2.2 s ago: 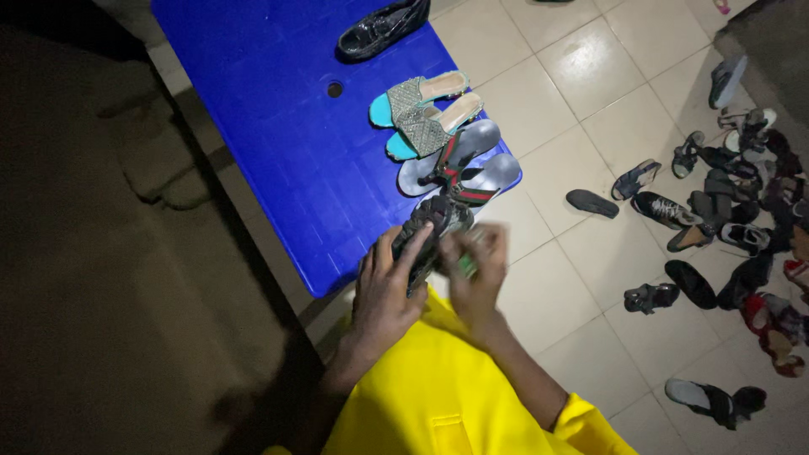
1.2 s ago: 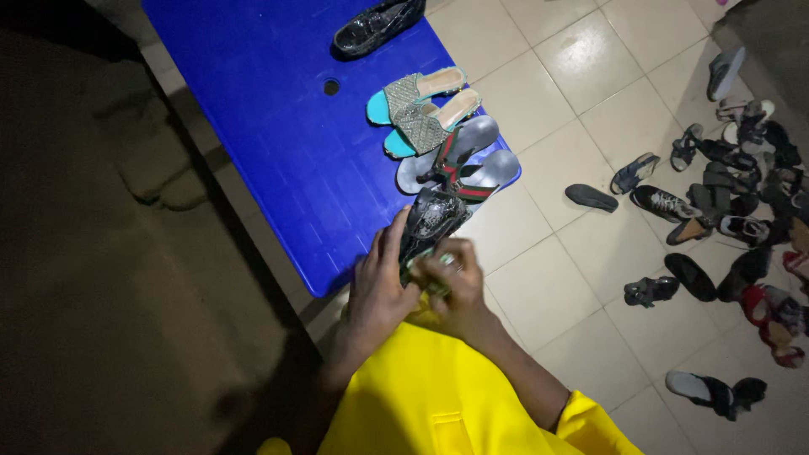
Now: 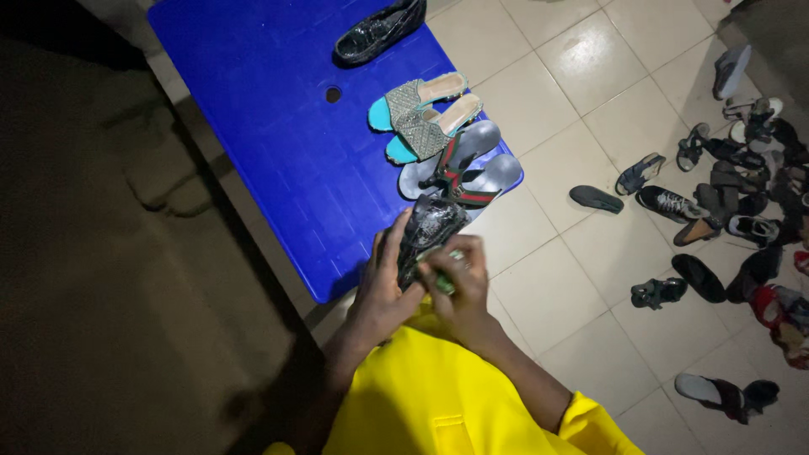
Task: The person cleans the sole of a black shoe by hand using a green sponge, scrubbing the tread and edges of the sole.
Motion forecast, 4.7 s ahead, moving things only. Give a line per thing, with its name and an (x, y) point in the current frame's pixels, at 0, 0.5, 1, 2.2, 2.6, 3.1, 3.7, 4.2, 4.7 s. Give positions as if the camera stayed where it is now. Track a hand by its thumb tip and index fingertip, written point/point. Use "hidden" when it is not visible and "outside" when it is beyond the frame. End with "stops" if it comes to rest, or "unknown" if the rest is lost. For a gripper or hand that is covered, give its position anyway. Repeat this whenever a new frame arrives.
black loafer shoe: (427, 234) (427, 238) (427, 233) (420, 257) (415, 256) (412, 259) (409, 258) (409, 262) (425, 275)
green sponge: (445, 277) (474, 252) (436, 279) (445, 295) (448, 276) (446, 292) (436, 282) (442, 287) (464, 243)
left hand: (421, 280)/(404, 208) (427, 280)/(408, 212) (424, 277)/(419, 213) (418, 281)/(407, 225) (426, 280)/(398, 213) (422, 288)/(395, 223) (418, 281)/(392, 228) (416, 279)/(400, 235) (431, 312)/(419, 248)
right hand: (435, 256)/(443, 244) (448, 240)/(456, 238) (416, 279)/(415, 268) (437, 280)/(440, 264) (423, 269)/(436, 264) (416, 278)/(432, 272) (409, 285)/(424, 279) (428, 256)/(441, 255) (449, 231)/(452, 230)

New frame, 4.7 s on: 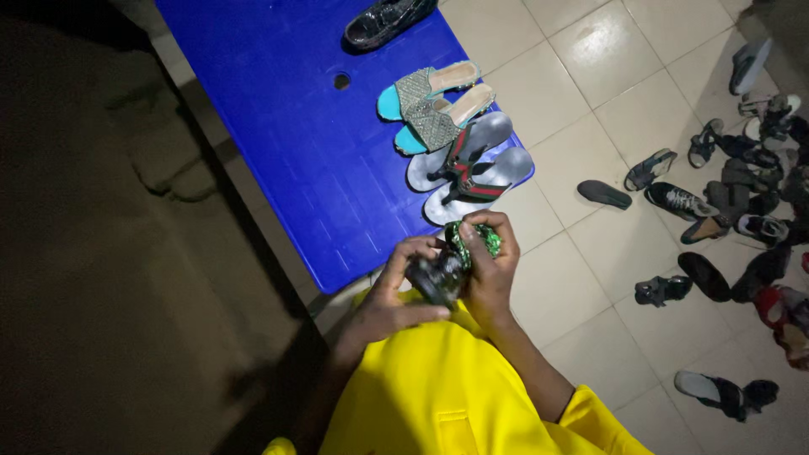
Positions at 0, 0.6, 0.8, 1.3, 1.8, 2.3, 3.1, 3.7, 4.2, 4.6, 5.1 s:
black loafer shoe: (437, 273) (391, 251) (417, 269) (429, 259) (439, 244) (439, 241) (426, 239) (439, 228) (445, 227) (435, 233) (431, 222)
green sponge: (478, 240) (463, 255) (461, 248) (481, 237) (470, 266) (474, 261) (452, 264) (433, 260) (433, 264) (448, 267) (451, 261)
left hand: (444, 310)/(431, 245) (439, 270)/(422, 258) (413, 242)/(403, 243) (439, 273)/(428, 234) (452, 274)/(434, 210) (453, 269)/(425, 207) (430, 260)/(404, 228) (429, 282)/(395, 239) (436, 308)/(407, 254) (446, 322)/(401, 258) (438, 302)/(407, 258)
right hand: (462, 228)/(465, 226) (455, 242)/(463, 237) (445, 241)/(454, 235) (463, 226)/(476, 219) (452, 252)/(464, 253) (458, 247)/(467, 242) (437, 277)/(434, 264) (444, 274)/(433, 252) (444, 279)/(433, 268) (447, 289)/(438, 279) (450, 262)/(446, 249)

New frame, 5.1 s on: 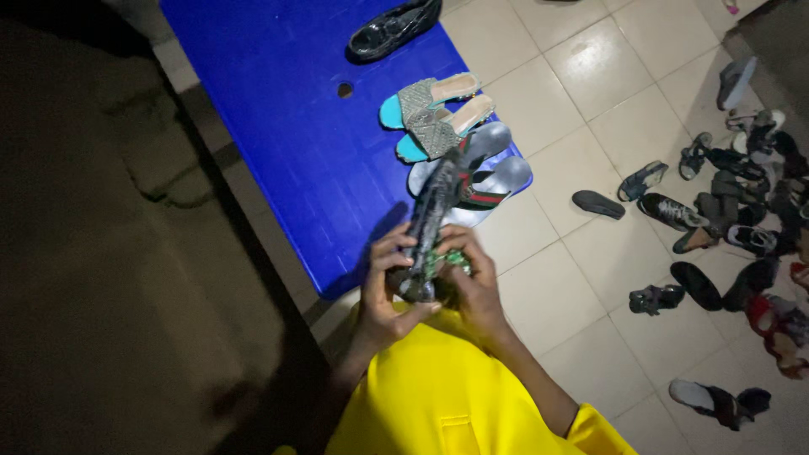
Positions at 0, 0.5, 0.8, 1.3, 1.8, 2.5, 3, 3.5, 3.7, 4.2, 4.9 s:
black loafer shoe: (431, 224) (433, 230) (425, 221) (421, 213) (414, 210) (421, 215) (421, 217) (429, 219) (427, 215) (425, 207) (435, 209)
green sponge: (449, 263) (445, 274) (457, 247) (410, 288) (430, 258) (430, 278) (437, 285) (431, 285) (418, 293) (436, 254) (460, 252)
left hand: (436, 303)/(407, 258) (434, 319)/(411, 223) (438, 299)/(419, 235) (429, 286)/(411, 233) (429, 289)/(405, 226) (416, 296)/(407, 235) (427, 300)/(409, 253) (435, 308)/(408, 257) (435, 302)/(411, 254) (428, 286)/(412, 248) (436, 295)/(408, 260)
right hand: (448, 264)/(445, 252) (449, 272)/(446, 265) (455, 248)/(457, 237) (410, 295)/(412, 284) (420, 285)/(425, 251) (438, 284)/(433, 273) (443, 278)/(440, 259) (430, 299)/(429, 290) (422, 311)/(425, 299) (444, 258)/(441, 242) (450, 249)/(454, 240)

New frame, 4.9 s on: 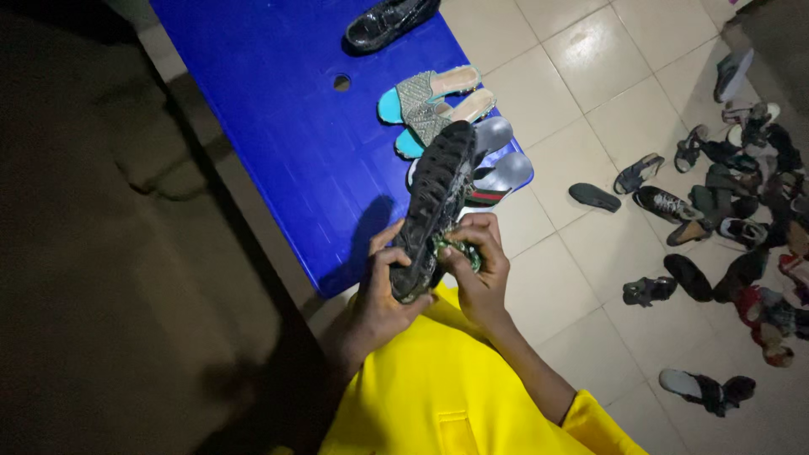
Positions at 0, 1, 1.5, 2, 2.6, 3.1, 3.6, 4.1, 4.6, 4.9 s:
black loafer shoe: (434, 209) (434, 211) (428, 212) (422, 238) (432, 211) (436, 201) (436, 203) (418, 222) stops
green sponge: (459, 253) (446, 249) (436, 255) (435, 248) (445, 241) (454, 241) (444, 256) (450, 248) (425, 270) (421, 268)
left hand: (433, 295)/(405, 261) (416, 287)/(411, 218) (412, 283)/(408, 220) (406, 298)/(406, 231) (420, 278)/(393, 205) (438, 274)/(421, 203) (438, 280)/(400, 204) (418, 297)/(379, 214) (400, 297)/(387, 220) (400, 290)/(386, 214)
right hand: (448, 249)/(452, 240) (424, 284)/(426, 272) (434, 250)/(435, 237) (440, 258)/(435, 246) (444, 255)/(441, 244) (451, 246)/(450, 232) (441, 275)/(431, 254) (438, 253)/(435, 235) (405, 293)/(396, 273) (411, 288)/(400, 268)

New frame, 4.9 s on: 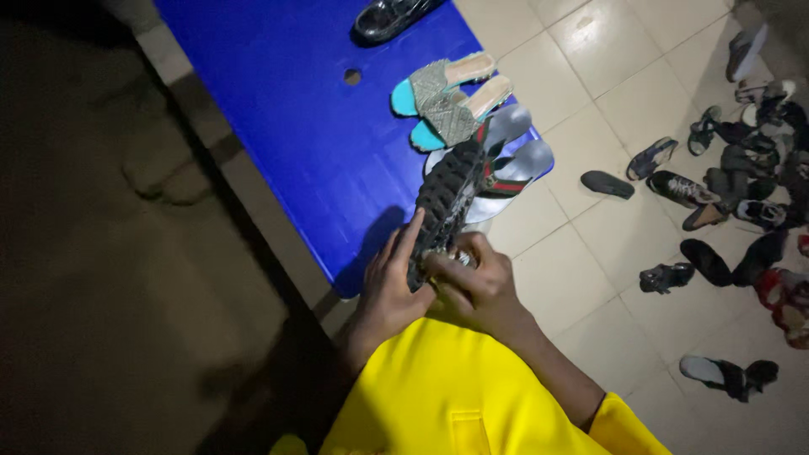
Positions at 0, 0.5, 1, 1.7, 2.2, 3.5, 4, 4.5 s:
black loafer shoe: (445, 211) (456, 197) (461, 197) (443, 223) (450, 229) (450, 219) (452, 216) (441, 207)
green sponge: (451, 258) (489, 230) (461, 247) (455, 231) (480, 240) (459, 254) (461, 249) (464, 236)
left hand: (431, 282)/(414, 204) (439, 268)/(429, 192) (438, 269)/(442, 197) (440, 267)/(433, 208) (433, 263)/(437, 215) (441, 279)/(434, 218) (447, 278)/(436, 219) (446, 279)/(423, 206)
right hand: (442, 279)/(431, 259) (465, 242)/(461, 216) (449, 270)/(434, 250) (450, 250)/(447, 232) (470, 237)/(477, 217) (451, 249)/(450, 232) (444, 262)/(443, 244) (453, 249)/(449, 228)

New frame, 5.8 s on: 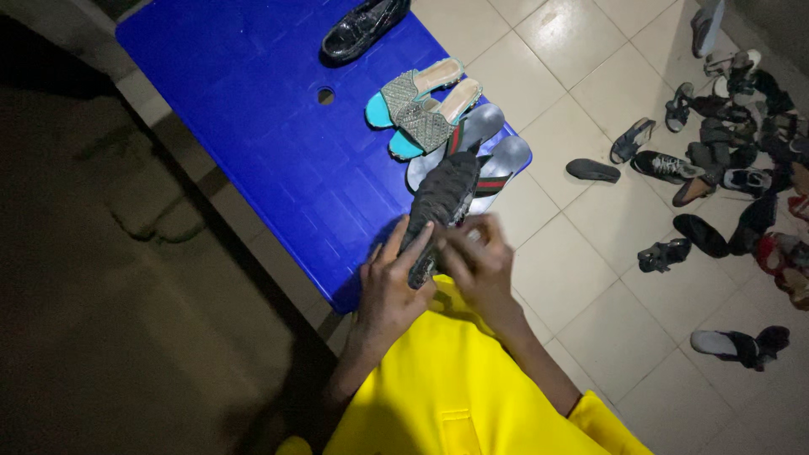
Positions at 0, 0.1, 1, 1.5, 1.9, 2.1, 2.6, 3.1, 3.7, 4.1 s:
green sponge: (455, 240) (459, 236) (464, 241) (467, 259) (459, 251) (476, 238) (475, 241) (458, 244) (454, 245) (443, 247)
left hand: (422, 282)/(429, 222) (426, 283)/(429, 224) (438, 278)/(424, 229) (442, 281)/(415, 203) (432, 270)/(421, 202) (441, 269)/(426, 207) (441, 265)/(429, 200) (436, 268)/(425, 203) (443, 272)/(418, 202) (434, 272)/(412, 202)
right hand: (421, 285)/(431, 252) (447, 237)/(449, 226) (450, 246)/(448, 233) (455, 257)/(460, 247) (448, 260)/(451, 242) (461, 242)/(463, 229) (460, 250)/(457, 231) (447, 245)/(452, 230) (457, 243)/(456, 231) (444, 251)/(443, 239)

